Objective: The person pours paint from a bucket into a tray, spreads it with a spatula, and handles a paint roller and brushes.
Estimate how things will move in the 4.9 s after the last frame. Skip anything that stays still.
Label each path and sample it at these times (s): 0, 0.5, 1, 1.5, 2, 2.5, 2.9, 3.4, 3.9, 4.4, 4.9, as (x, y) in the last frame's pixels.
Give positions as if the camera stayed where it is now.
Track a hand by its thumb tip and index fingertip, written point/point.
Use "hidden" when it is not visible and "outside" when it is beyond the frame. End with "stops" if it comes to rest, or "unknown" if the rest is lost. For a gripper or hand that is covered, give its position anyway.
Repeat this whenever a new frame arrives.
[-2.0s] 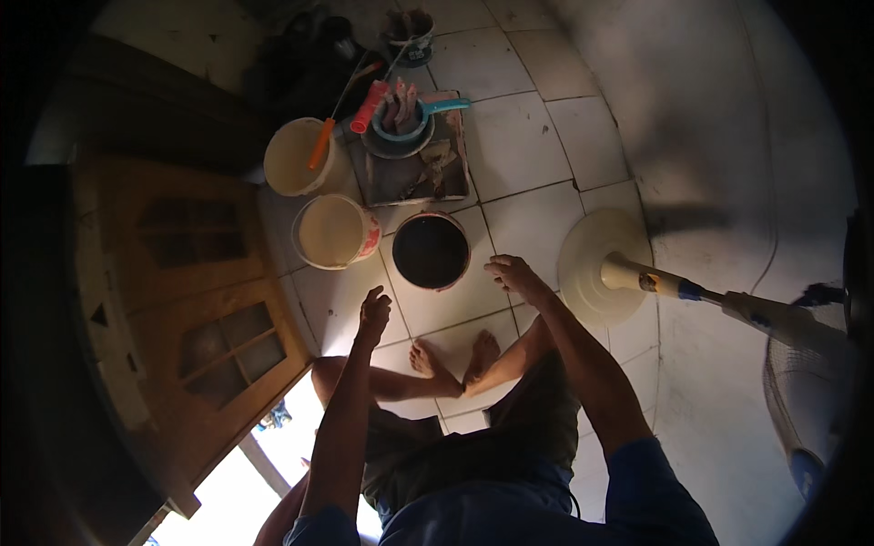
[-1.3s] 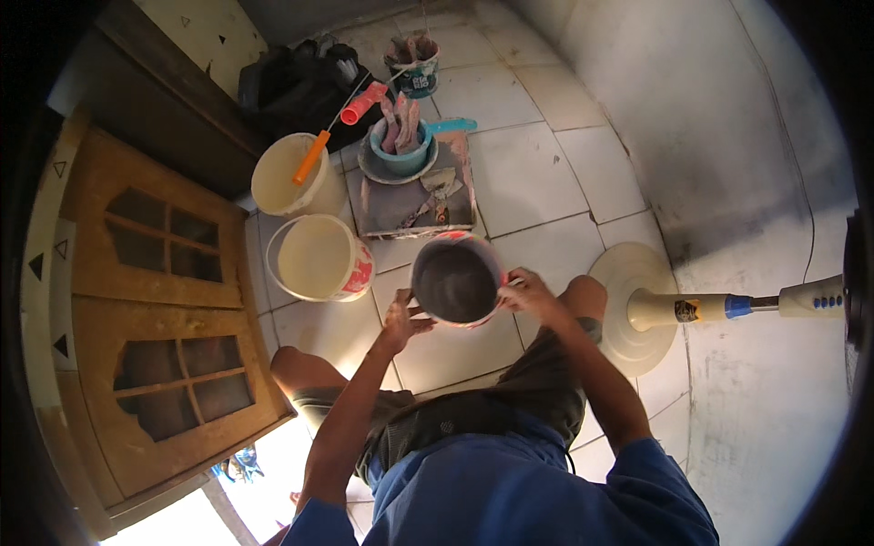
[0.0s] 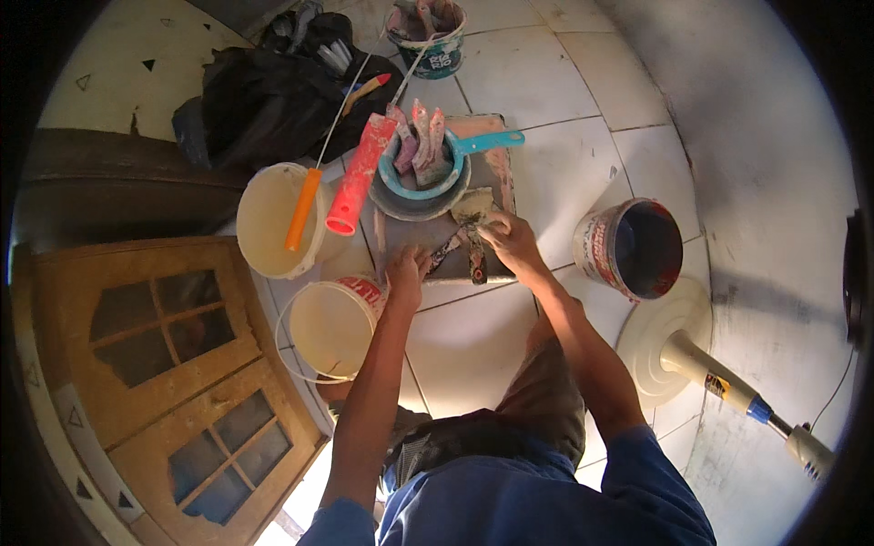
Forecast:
gray bowl with blue dipper and brushes: (421, 169) (418, 172) (423, 165) (489, 125) (554, 92) (558, 87) (545, 77) stops
wide paint scraper: (472, 225) (472, 225) (472, 225) (472, 225) (472, 225) (472, 225) (472, 225) (468, 211) (521, 136) (569, 90) (569, 90)
narrow putty knife: (448, 247) (448, 247) (448, 247) (448, 247) (446, 246) (443, 256) (447, 254) (446, 250) (448, 228) (426, 237) (449, 298)
pink and gray paint tray: (440, 227) (440, 227) (440, 227) (440, 227) (440, 227) (440, 227) (440, 227) (440, 227) (440, 227) (440, 227) (443, 203)
left hand: (412, 244)/(415, 242) (392, 213)/(386, 214) (383, 210)/(376, 210) (396, 216)/(393, 215) (449, 233)/(442, 231) (439, 244)/(429, 232) (442, 237)/(434, 225) (445, 230)/(434, 222) (442, 235)/(429, 230) (438, 229)/(434, 236) (445, 293)/(446, 294)
right hand: (482, 229)/(485, 221) (445, 173)/(442, 172) (448, 165)/(448, 162) (510, 138)/(508, 138) (552, 119)/(555, 118) (558, 110)/(557, 111) (550, 93)/(548, 97) (469, 211)/(483, 194) (518, 139)/(526, 131) (549, 101)/(564, 91) (501, 175)/(504, 179)

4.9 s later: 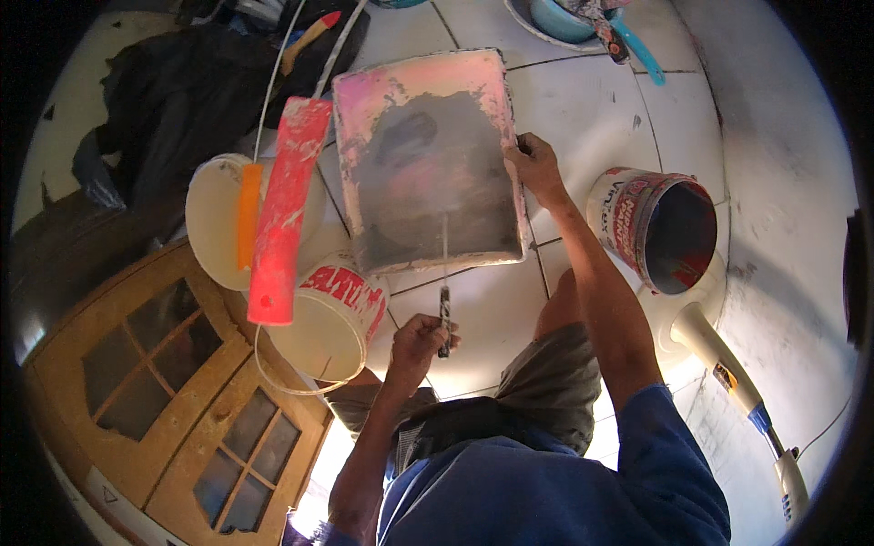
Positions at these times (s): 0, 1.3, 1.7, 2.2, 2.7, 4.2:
narrow putty knife: (445, 284) (396, 377) (366, 362) (445, 345) (434, 330) (523, 244)
pink and gray paint tray: (430, 161) (463, 184) (474, 179) (524, 156) (517, 150) (456, 198)
left hand: (439, 328)/(441, 324) (415, 376)/(408, 371) (406, 345)/(400, 349) (460, 335)/(465, 342) (444, 322)/(450, 326) (518, 275)/(503, 267)
right hand: (507, 146)/(510, 148) (537, 253)/(528, 251) (527, 254)/(538, 253) (475, 353)/(538, 339) (467, 352)/(513, 334) (688, 316)/(675, 301)

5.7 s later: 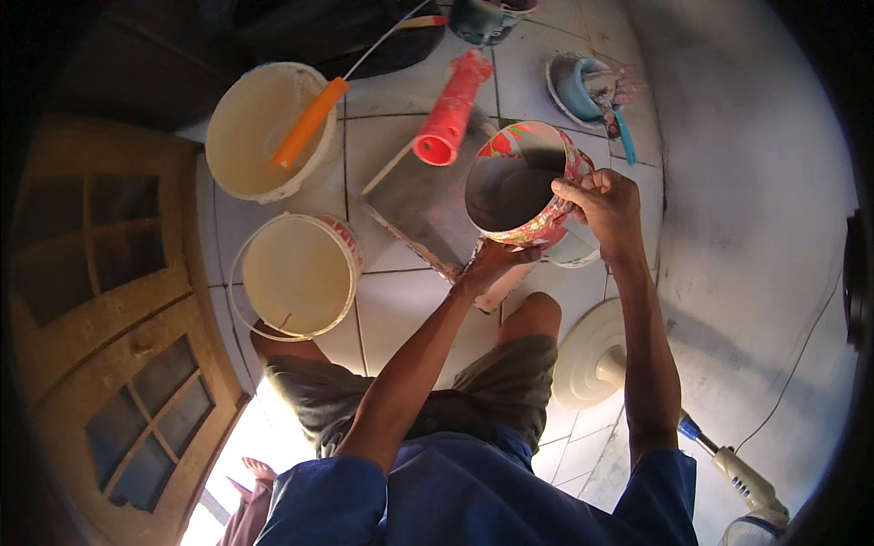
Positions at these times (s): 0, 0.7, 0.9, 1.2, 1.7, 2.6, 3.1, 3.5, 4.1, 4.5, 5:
red and white bucket of gray paint: (533, 191) (484, 185) (473, 184) (467, 184) (470, 179) (478, 167) (469, 161) (501, 170) (639, 250) (662, 287) (662, 287)
red-handled paint roller: (462, 89) (462, 89) (462, 89) (462, 89) (462, 89) (462, 89) (462, 89) (462, 89) (462, 89) (462, 89) (516, 80)
left hand: (542, 255)/(538, 227) (490, 224)/(493, 203) (477, 222)/(485, 201) (467, 219)/(477, 200) (469, 213)/(481, 196) (448, 196)/(494, 183) (428, 201)/(475, 189) (488, 214)/(487, 194) (450, 274)/(430, 278) (440, 86)/(500, 121) (597, 95)/(588, 126)
right hand: (558, 184)/(583, 198) (466, 149)/(492, 158) (454, 145)/(476, 156) (441, 133)/(465, 150) (439, 129)/(466, 142) (406, 133)/(420, 114) (388, 149)/(415, 125) (526, 157)/(541, 167) (656, 296)/(652, 295) (657, 325)/(649, 322) (601, 135)/(552, 139)

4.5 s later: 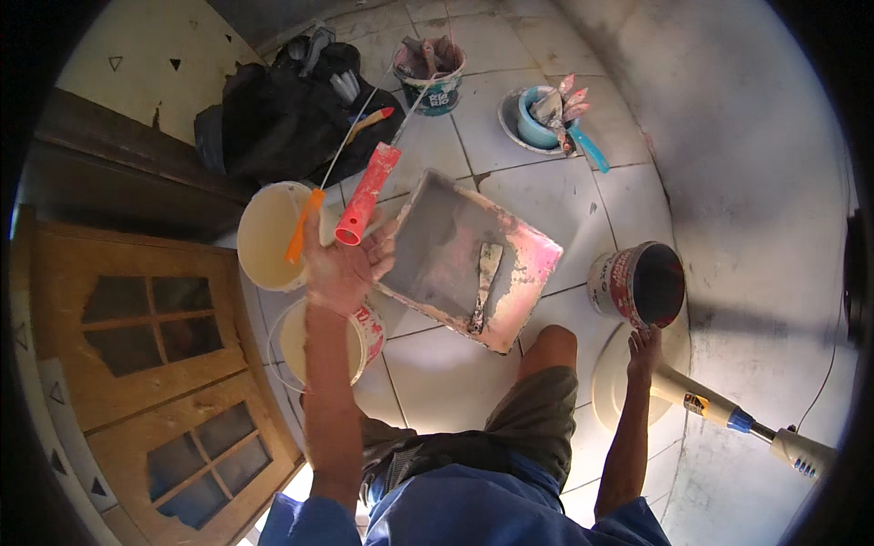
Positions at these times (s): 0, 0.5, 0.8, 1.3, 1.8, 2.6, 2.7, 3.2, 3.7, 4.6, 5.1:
red-handled paint roller: (377, 171) (400, 166) (423, 143) (512, 186) (493, 180) (470, 237) (480, 232) (502, 231) (540, 209) (537, 49) (574, 79)
orange-handled paint roller: (311, 207) (311, 207) (308, 212) (321, 213) (318, 200) (361, 236) (372, 249) (419, 274) (422, 289) (449, 296) (501, 318)
left hand: (314, 212)/(366, 213) (369, 184)/(386, 201) (297, 184)/(301, 196) (281, 250)/(264, 234) (282, 235)/(270, 227) (320, 283)/(316, 283) (334, 297)/(336, 301) (374, 332)/(379, 334) (377, 350)/(390, 349) (398, 357)/(412, 350) (467, 390)/(479, 372)
right hand: (654, 328)/(648, 326) (433, 191)/(415, 207) (373, 124)/(359, 133) (491, 184)/(439, 171) (462, 168)/(425, 180) (452, 254)/(451, 251) (463, 256)/(463, 242) (491, 265)/(494, 264) (541, 235)/(548, 241) (564, 17)/(547, 35) (432, 318)/(435, 302)

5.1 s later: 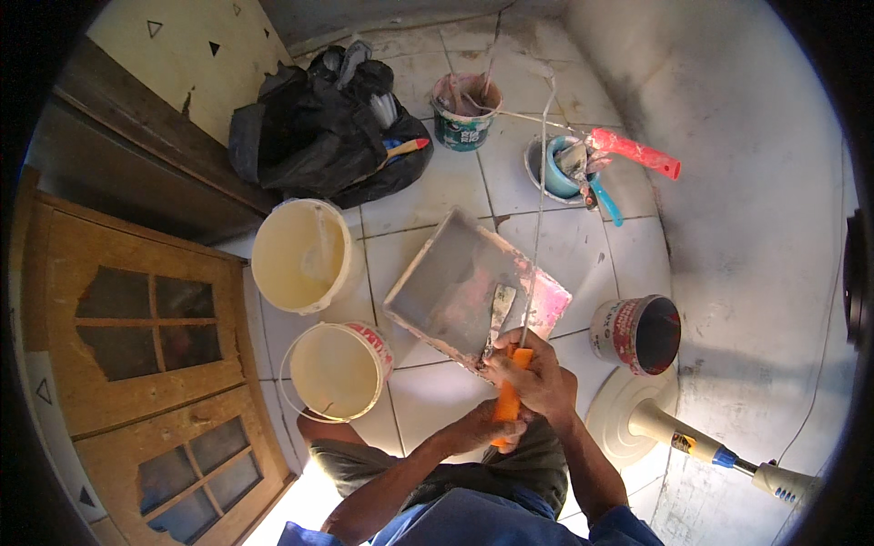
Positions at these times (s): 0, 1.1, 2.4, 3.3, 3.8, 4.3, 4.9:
red and white bucket of gray paint: (638, 334) (638, 334) (638, 334) (638, 334) (638, 334) (638, 334) (662, 332)
orange-handled paint roller: (520, 362) (617, 449) (606, 462) (530, 468) (570, 456) (615, 470) (652, 474)
left hand: (519, 430)/(525, 414) (491, 245)/(480, 230) (461, 385)/(453, 383) (245, 344)/(253, 333) (292, 363)/(280, 345) (570, 389)/(561, 376) (655, 332)/(651, 334)
right hand: (495, 366)/(495, 351) (597, 464)/(599, 443) (595, 466)/(597, 459) (524, 487)/(525, 472) (558, 461)/(559, 450) (610, 458)/(607, 453) (654, 467)/(649, 461)

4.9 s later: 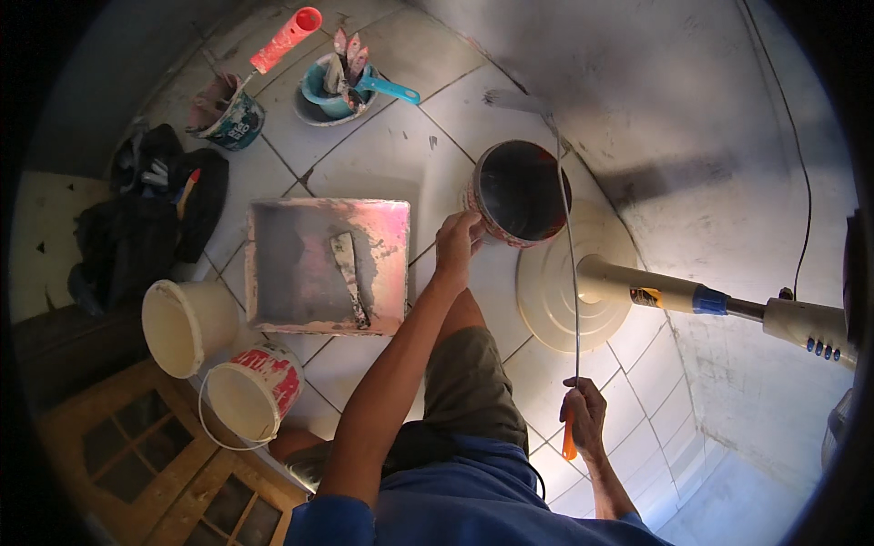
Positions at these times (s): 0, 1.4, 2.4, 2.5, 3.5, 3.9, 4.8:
red and white bucket of gray paint: (519, 194) (484, 212) (464, 165) stops
narrow putty knife: (350, 278) (350, 278) (350, 278) (350, 278) (350, 278) (354, 271) (529, 226)
orange-handled paint roller: (574, 403) (602, 443) (567, 442) (562, 442) (309, 494) (286, 504) (358, 361)
left hand: (470, 212)/(475, 214) (468, 231)/(462, 236) (433, 219)/(441, 231) (433, 229)/(443, 244) (270, 417)/(282, 404) (270, 425)/(281, 415) (356, 370)/(363, 361)
right hand: (571, 393)/(564, 384) (598, 439)/(592, 430) (558, 436)/(556, 422) (557, 437)/(553, 423) (337, 394)/(346, 381) (332, 318)/(346, 307) (542, 276)/(546, 262)

